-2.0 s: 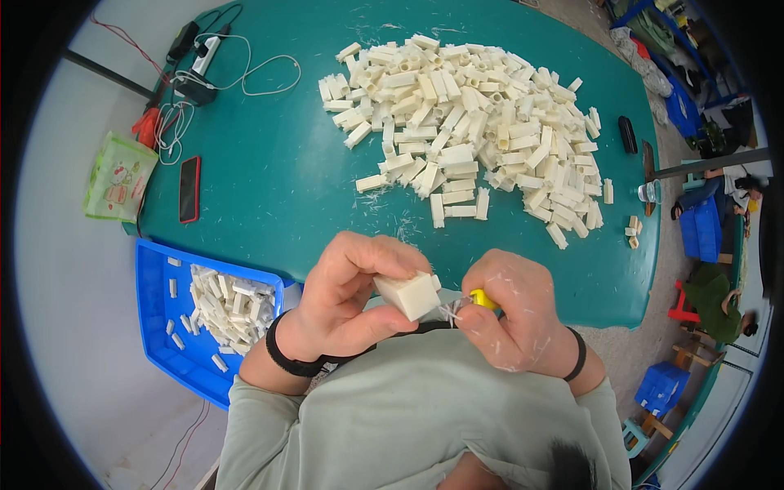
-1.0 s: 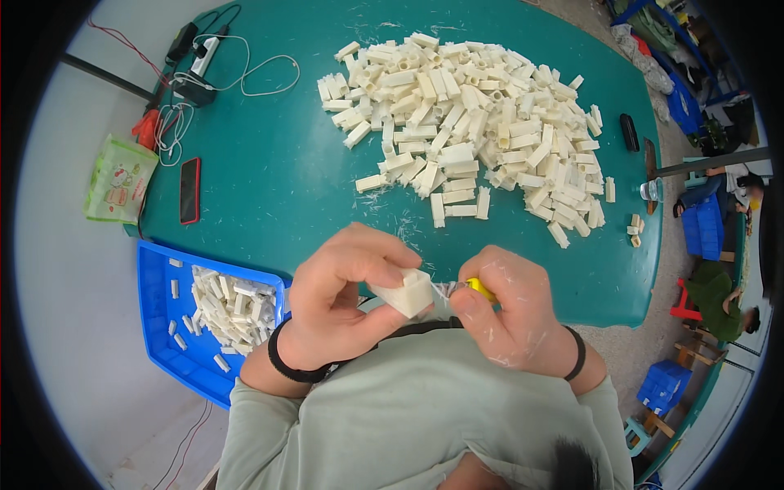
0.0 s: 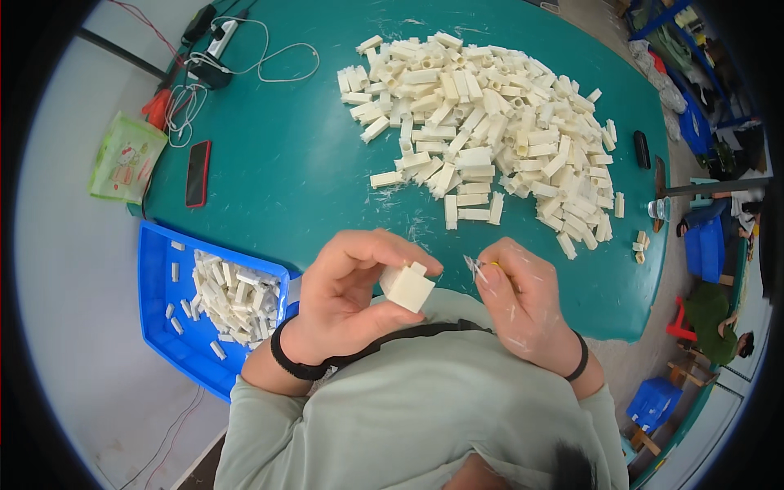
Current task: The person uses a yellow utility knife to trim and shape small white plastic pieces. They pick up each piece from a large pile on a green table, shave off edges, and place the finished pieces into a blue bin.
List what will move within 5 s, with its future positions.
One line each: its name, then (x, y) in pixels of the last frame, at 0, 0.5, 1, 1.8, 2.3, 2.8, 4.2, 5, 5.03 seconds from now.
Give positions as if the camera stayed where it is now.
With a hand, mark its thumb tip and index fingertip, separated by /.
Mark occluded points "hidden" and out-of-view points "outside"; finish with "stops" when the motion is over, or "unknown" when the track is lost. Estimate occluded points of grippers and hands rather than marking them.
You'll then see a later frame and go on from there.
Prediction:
yellow utility knife: (488, 268) (489, 287) (495, 279) (532, 259) (507, 265) (515, 286) (498, 290) (518, 293) (523, 292)
white plastic piece: (407, 287) (413, 293) (372, 239) hidden hidden hidden hidden hidden hidden
white plastic piece: (386, 179) (386, 179) (386, 179) (419, 212) (447, 243) (457, 269) (464, 236) (455, 266) (449, 264)
left hand: (421, 320)/(408, 262) (402, 317)/(426, 272) (360, 234)/(352, 188) (390, 190)/(391, 170) (451, 269)/(426, 200) (442, 312)/(420, 250) (434, 293)/(435, 286) (450, 293)/(465, 242) (449, 295)/(462, 244)
right hand: (473, 273)/(481, 276) (462, 296)/(479, 288) (451, 298)/(475, 280) (493, 258)/(511, 258) (458, 285)/(480, 255) (459, 298)/(473, 264) (463, 295)/(488, 285) (474, 294)/(490, 254) (478, 296)/(492, 258)

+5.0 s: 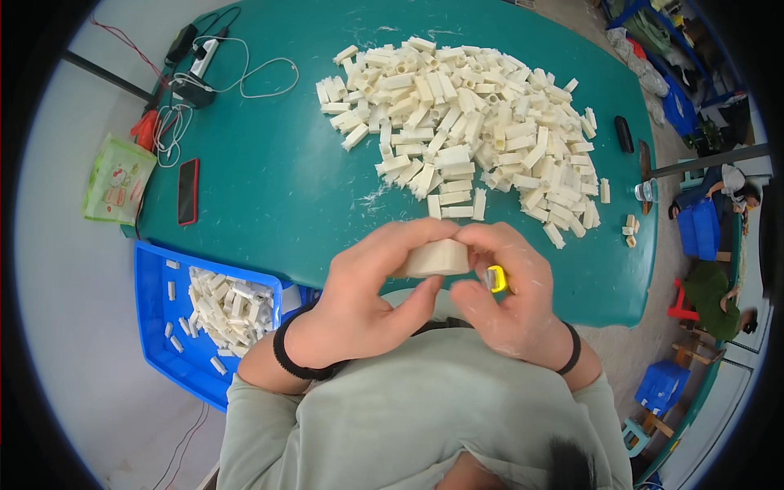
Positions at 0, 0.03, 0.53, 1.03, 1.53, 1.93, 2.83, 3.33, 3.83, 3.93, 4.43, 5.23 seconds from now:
yellow utility knife: (495, 278) (499, 276) (477, 281) (478, 285) (487, 246) (474, 274) (473, 286) (480, 269) (471, 275) (471, 272) (488, 241) (508, 220)
white plastic piece: (434, 258) (428, 258) (408, 272) (409, 281) (448, 352) (391, 269) (410, 286) (401, 275) (409, 274) (411, 273) (265, 256) hidden
left hand: (429, 284)/(437, 233) (428, 286)/(435, 235) (428, 285)/(400, 250) (430, 298)/(405, 261) (443, 341)/(449, 309) (428, 308)/(406, 236) (421, 318)/(412, 267) (410, 313)/(417, 253) (408, 276)/(403, 264) (409, 274)/(405, 266) (274, 263)/(263, 241) (400, 182)/(401, 159)
right hand: (450, 282)/(463, 243) (454, 283)/(466, 246) (449, 291)/(465, 280) (444, 295)/(469, 285) (457, 261)/(478, 258) (449, 285)/(466, 278) (439, 299)/(471, 278) (458, 278)/(472, 272) (441, 281)/(464, 278) (441, 278)/(465, 275) (470, 240)/(480, 249) (505, 218)/(505, 231)

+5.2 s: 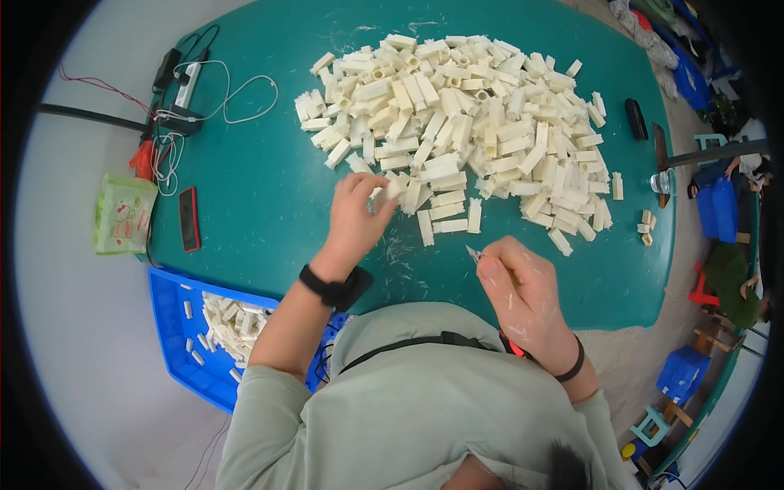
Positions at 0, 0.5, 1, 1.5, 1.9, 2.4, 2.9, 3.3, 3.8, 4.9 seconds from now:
yellow utility knife: (488, 261) (448, 311) (438, 341) (437, 348) (438, 352) (441, 348) (448, 323) (438, 341) (433, 346) (435, 331)
white plastic piece: (386, 194) (280, 363) (260, 414) (279, 420) (296, 414) (314, 403) (242, 394) (273, 383) (294, 390) (283, 391)
white plastic piece: (359, 165) (336, 191) stops
left hand: (385, 203)/(383, 179) (387, 330)/(383, 283) (380, 346)/(342, 322) (390, 350)/(342, 334) (389, 361)/(338, 350) (388, 361)/(345, 351) (365, 354)/(344, 279) (377, 355)/(355, 304) (376, 365)/(352, 323) (369, 337)/(346, 322)
right hand: (481, 263)/(486, 271) (422, 325)/(438, 312) (403, 354)/(427, 338) (400, 359)/(427, 345) (399, 365)/(431, 349) (401, 360)/(435, 342) (413, 333)/(441, 323) (400, 359)/(428, 338) (395, 365)/(427, 339) (404, 342)/(430, 333)

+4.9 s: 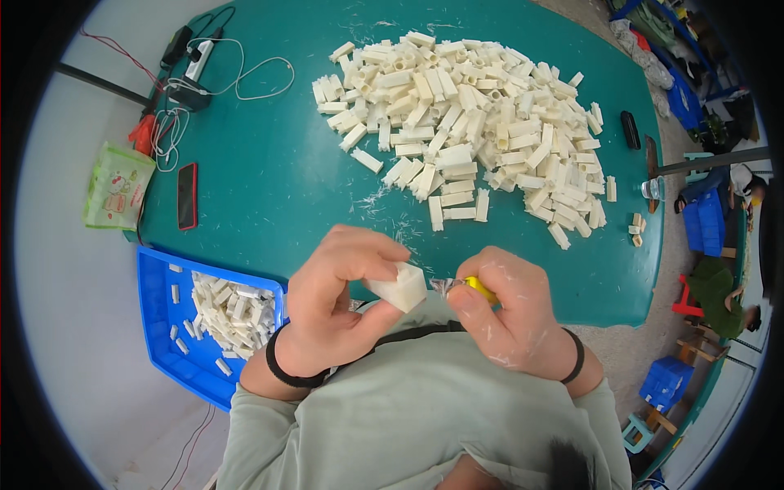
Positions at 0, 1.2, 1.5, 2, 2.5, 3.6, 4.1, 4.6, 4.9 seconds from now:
yellow utility knife: (474, 285) (497, 289) (500, 284) (501, 283) (489, 292) (473, 282) (505, 232) (520, 217) (489, 232)
white plastic piece: (398, 285) (417, 310) (388, 268) (434, 268) (435, 235) (432, 236) hidden hidden hidden
white plastic piece: (366, 160) (366, 160) (366, 160) (366, 160) (366, 160) (366, 160) (366, 160) (384, 158) (432, 196)
left hand: (407, 295)/(394, 269) (424, 340)/(416, 280) (400, 298)/(387, 240) (425, 300)/(419, 224) (411, 275)/(397, 237) (401, 281)/(396, 272) (251, 272)/(243, 257) (370, 176)/(374, 163) (419, 246)/(415, 206)
right hand: (445, 296)/(466, 290) (451, 296)/(455, 283) (447, 300)/(457, 279) (451, 282)/(457, 270) (461, 302)/(471, 286) (445, 289)/(459, 280) (499, 235)/(491, 245) (516, 221)/(508, 232) (476, 237)/(474, 241)

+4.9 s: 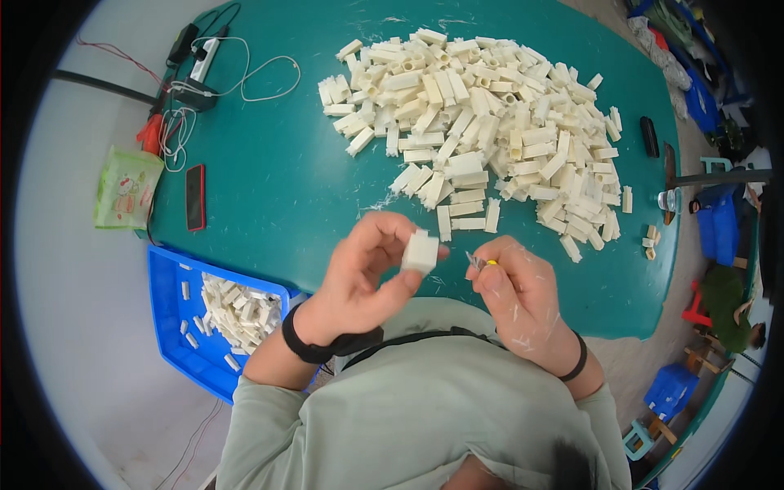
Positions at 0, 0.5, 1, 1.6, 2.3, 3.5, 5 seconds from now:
yellow utility knife: (490, 265) (474, 311) (464, 329) (466, 336) (475, 315) (461, 333) (474, 311)
white plastic piece: (420, 252) (359, 328) (356, 370) (364, 394) (334, 373) (355, 387) (342, 386)
left hand: (417, 276)/(415, 233) (412, 315)/(397, 267) (410, 323)/(380, 300) (409, 339)/(375, 326) (405, 353)/(385, 278) (402, 372)/(391, 330) (388, 336)/(379, 315)
right hand: (476, 272)/(475, 271) (449, 326)/(458, 310) (428, 341)/(452, 325) (426, 347)/(456, 336) (449, 325)/(464, 319) (422, 348)/(457, 326) (435, 325)/(457, 315)

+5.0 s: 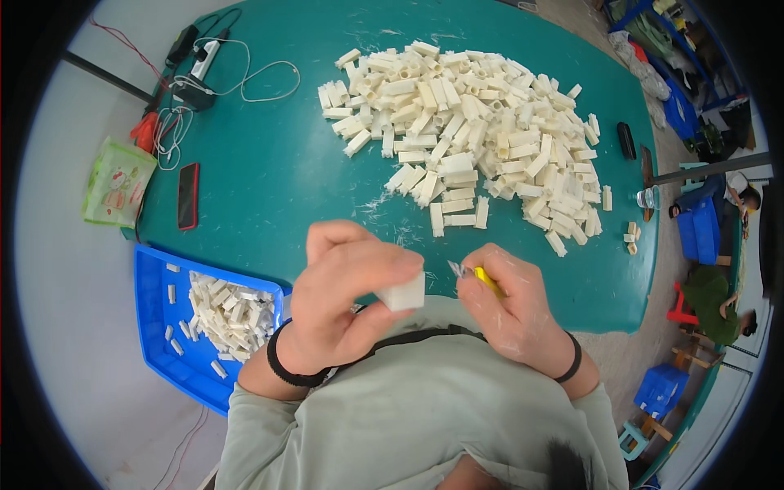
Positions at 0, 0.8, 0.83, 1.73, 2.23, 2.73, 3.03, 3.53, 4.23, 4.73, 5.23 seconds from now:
yellow utility knife: (483, 276) (480, 304) (482, 300) (471, 291) (475, 278) (506, 247) (515, 231) (528, 229) (491, 280) (478, 300) (477, 310)
white plastic piece: (402, 290) (422, 282) (424, 275) (444, 230) (435, 233) hidden hidden hidden hidden hidden hidden
white plastic piece: (398, 178) (398, 178) (398, 178) (398, 178) (398, 178) (398, 178) (398, 178) (399, 182) (436, 275) (405, 304) (404, 313)
white plastic piece: (412, 180) (412, 180) (412, 180) (412, 180) (412, 180) (412, 180) (412, 180) (408, 185) (401, 199) stops
left hand: (406, 299)/(402, 270) (414, 296)/(413, 251) (411, 290)/(405, 251) (415, 286)/(415, 275) (412, 287)/(408, 281) (242, 282)/(233, 266) (330, 223)/(325, 209) (385, 202)/(388, 181) (432, 311)/(444, 253) (421, 312)/(409, 269) (426, 315)/(388, 285)
right hand: (448, 290)/(466, 283) (442, 319)/(456, 298) (443, 319)/(458, 297) (438, 301)/(460, 294) (440, 287)/(463, 279) (494, 252)/(491, 257) (508, 233)/(500, 242) (524, 230)/(515, 240) (452, 294)/(462, 274) (447, 315)/(461, 300) (441, 321)/(465, 307)

